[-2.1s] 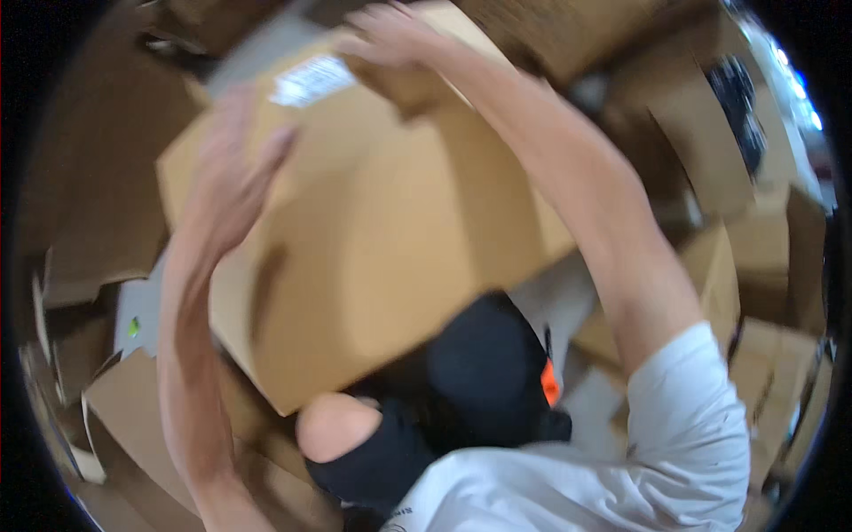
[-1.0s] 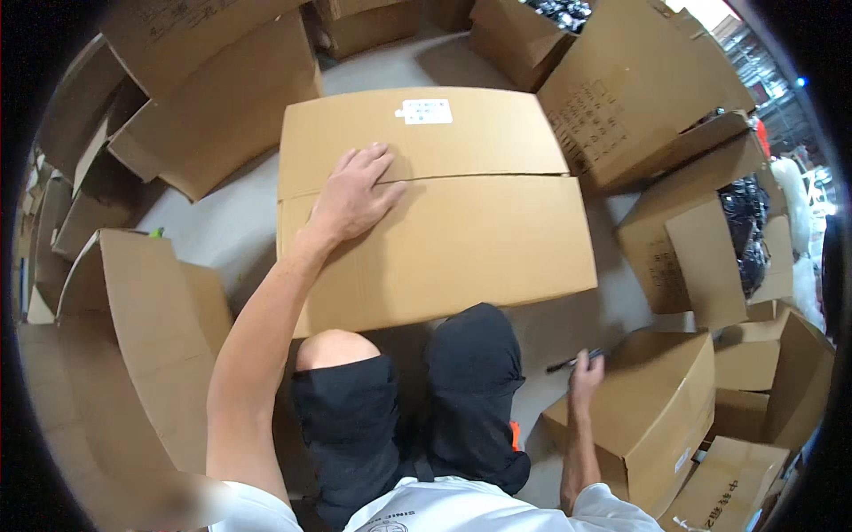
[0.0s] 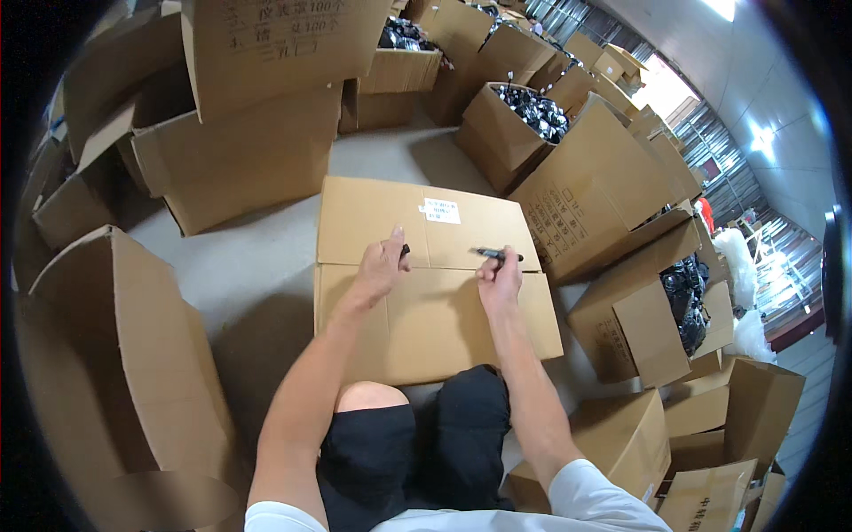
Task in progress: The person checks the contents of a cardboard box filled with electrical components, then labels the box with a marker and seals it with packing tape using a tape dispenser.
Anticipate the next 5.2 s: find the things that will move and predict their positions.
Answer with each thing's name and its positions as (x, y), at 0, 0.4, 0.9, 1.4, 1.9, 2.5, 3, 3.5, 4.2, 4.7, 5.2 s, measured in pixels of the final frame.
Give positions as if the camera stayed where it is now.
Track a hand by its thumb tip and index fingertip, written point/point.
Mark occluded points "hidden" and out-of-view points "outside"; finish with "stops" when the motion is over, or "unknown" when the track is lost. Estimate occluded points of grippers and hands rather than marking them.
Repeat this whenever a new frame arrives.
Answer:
black marker: (497, 254) (566, 324) (571, 293) (374, 184) (369, 190) (373, 189) (375, 190) stops
black marker cap: (405, 250) (334, 235) (346, 250) stops
left hand: (411, 236)/(413, 260) (340, 233)/(320, 235) (351, 251)/(333, 258) stops
right hand: (508, 245)/(498, 253) (555, 320)/(565, 311) (563, 278)/(561, 271) (373, 181)/(368, 184) (362, 190)/(362, 193) (366, 186)/(367, 190) stops

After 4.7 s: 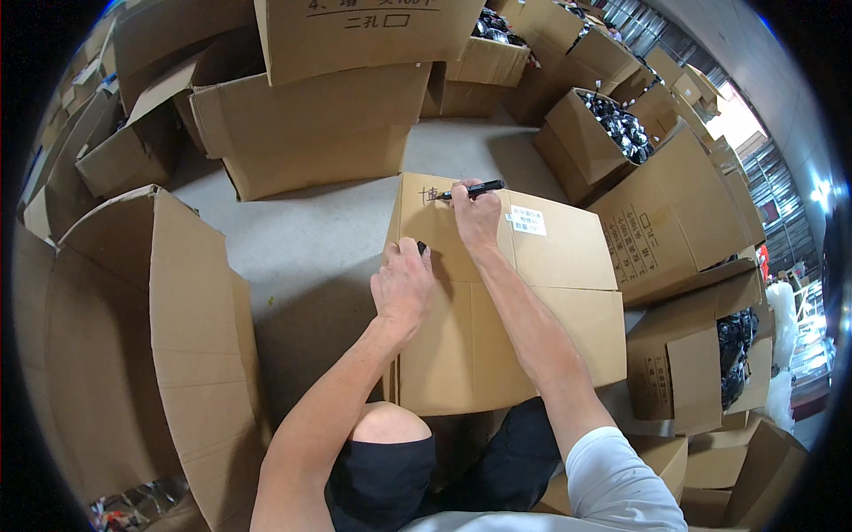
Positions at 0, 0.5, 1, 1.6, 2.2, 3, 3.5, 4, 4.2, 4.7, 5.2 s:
black marker: (471, 190) (474, 190) (474, 186) (481, 196) (482, 196) (483, 194) (484, 195) (486, 196) (487, 196) (475, 239) (457, 242)
black marker cap: (421, 247) (421, 247) (419, 246) (418, 247) (416, 248) (415, 247) (413, 248) (415, 248) (415, 248) (417, 244) (398, 251)
right hand: (459, 187)/(457, 190) (458, 185)/(458, 189) (462, 179)/(462, 179) (466, 191)/(463, 192) (467, 193)/(463, 198) (471, 189)/(470, 190) (471, 190)/(469, 193) (473, 193)/(470, 196) (474, 192)/(471, 197) (458, 233)/(456, 233) (442, 239)/(444, 234)

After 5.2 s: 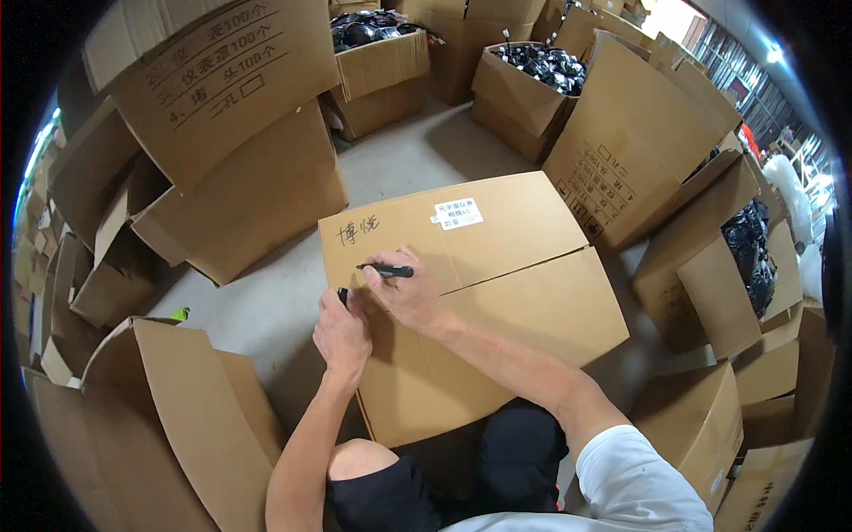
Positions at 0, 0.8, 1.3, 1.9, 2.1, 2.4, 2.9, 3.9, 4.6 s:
black marker: (386, 269) (403, 263) (393, 278) (400, 268) (402, 265) (405, 264) (480, 208) (489, 208) (415, 248)
black marker cap: (342, 295) (347, 291) (347, 284) (343, 285) (339, 288) (337, 291) (331, 292) (332, 289) (360, 283)
left hand: (352, 292)/(339, 300) (354, 290)/(343, 299) (351, 286)/(341, 293) (348, 287)/(339, 294) (347, 286)/(337, 293) (345, 291)/(334, 297) (341, 289)/(332, 297) (344, 286)/(333, 294) (364, 292)/(353, 278)
right hand: (369, 272)/(372, 265) (382, 268)/(384, 266) (383, 276)/(386, 274) (388, 265)/(392, 264) (391, 264)/(394, 264) (393, 264)/(397, 266) (475, 204)/(471, 210) (481, 200)/(480, 207) (399, 248)/(395, 257)

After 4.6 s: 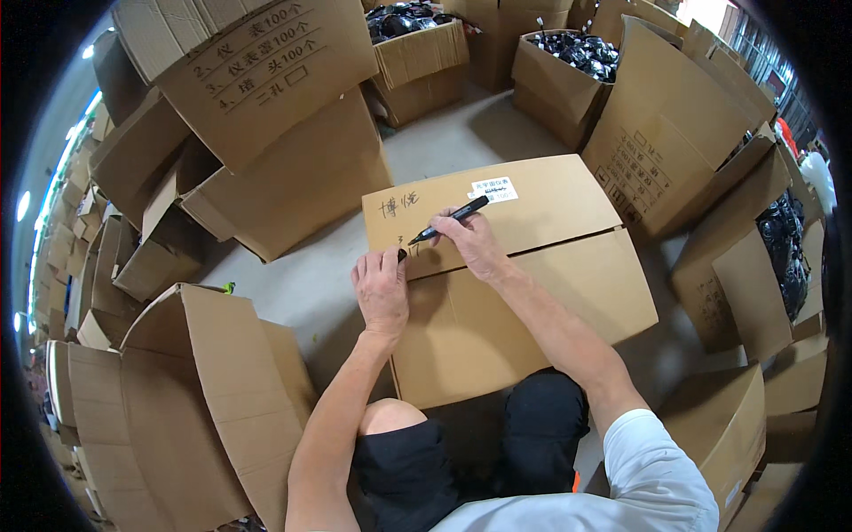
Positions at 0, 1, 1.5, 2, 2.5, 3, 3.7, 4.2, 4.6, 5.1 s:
black marker: (450, 219) (425, 233) (668, 385) (597, 475) (597, 475) (597, 475) hidden hidden hidden hidden
black marker cap: (401, 254) (405, 256) (631, 395) hidden hidden hidden hidden hidden hidden hidden
blue and orange tape dispenser: (576, 481) (576, 481) (576, 481) (554, 483) (649, 434) (522, 222) (523, 202) (503, 199) (519, 235) (578, 464)
left hand: (404, 263)/(394, 249) (405, 268)/(403, 259) (396, 255)/(389, 241) (371, 250)/(366, 233) (404, 267)/(404, 255) (443, 209)/(436, 216) (470, 136)/(468, 147) (448, 192)/(447, 194) (492, 308)/(475, 262) (508, 379)/(522, 316)
right hand: (437, 221)/(433, 230) (408, 236)/(409, 249) (652, 379)/(636, 389) (548, 486)/(557, 493) (645, 444)/(630, 443) (549, 217)/(535, 229) (543, 214)/(534, 223) (515, 200)/(512, 220) (525, 222)/(517, 245) (584, 471)/(578, 466)

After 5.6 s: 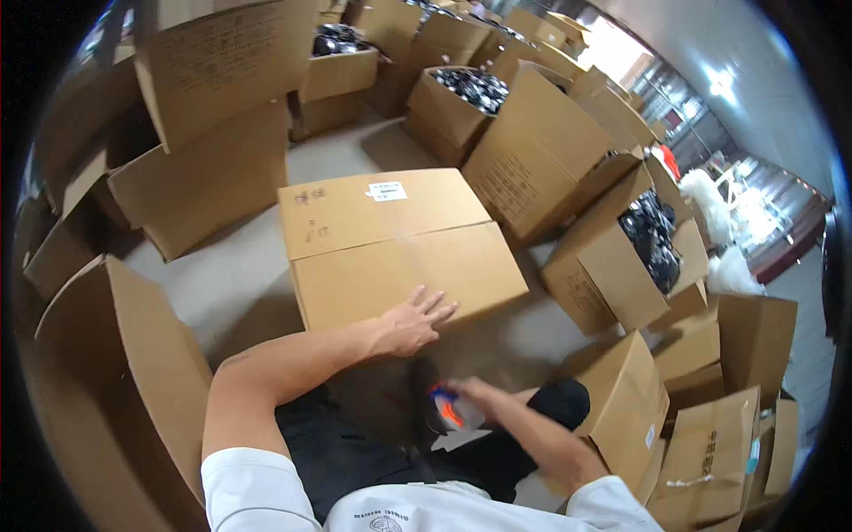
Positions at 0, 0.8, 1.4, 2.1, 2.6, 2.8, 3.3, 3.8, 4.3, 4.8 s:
blue and orange tape dispenser: (453, 407) (405, 305) (378, 233) (557, 210) (552, 242) (549, 254) (458, 219) (325, 169) (514, 185) (492, 172)
left hand: (428, 344)/(438, 334) (351, 269)/(359, 271) (288, 307)/(290, 311) (458, 240)/(455, 215) (527, 246)/(507, 247) (519, 235)/(507, 234) (418, 198)/(426, 203) (202, 258)/(211, 253) (287, 203)/(290, 221) (281, 203)/(291, 219)
right hand: (450, 386)/(457, 395) (428, 311)/(421, 299) (371, 229)/(390, 228) (557, 211)/(569, 205) (508, 255)/(511, 262) (550, 244)/(561, 256) (467, 207)/(471, 216) (315, 163)/(340, 158) (518, 184)/(532, 177) (508, 152)/(497, 162)

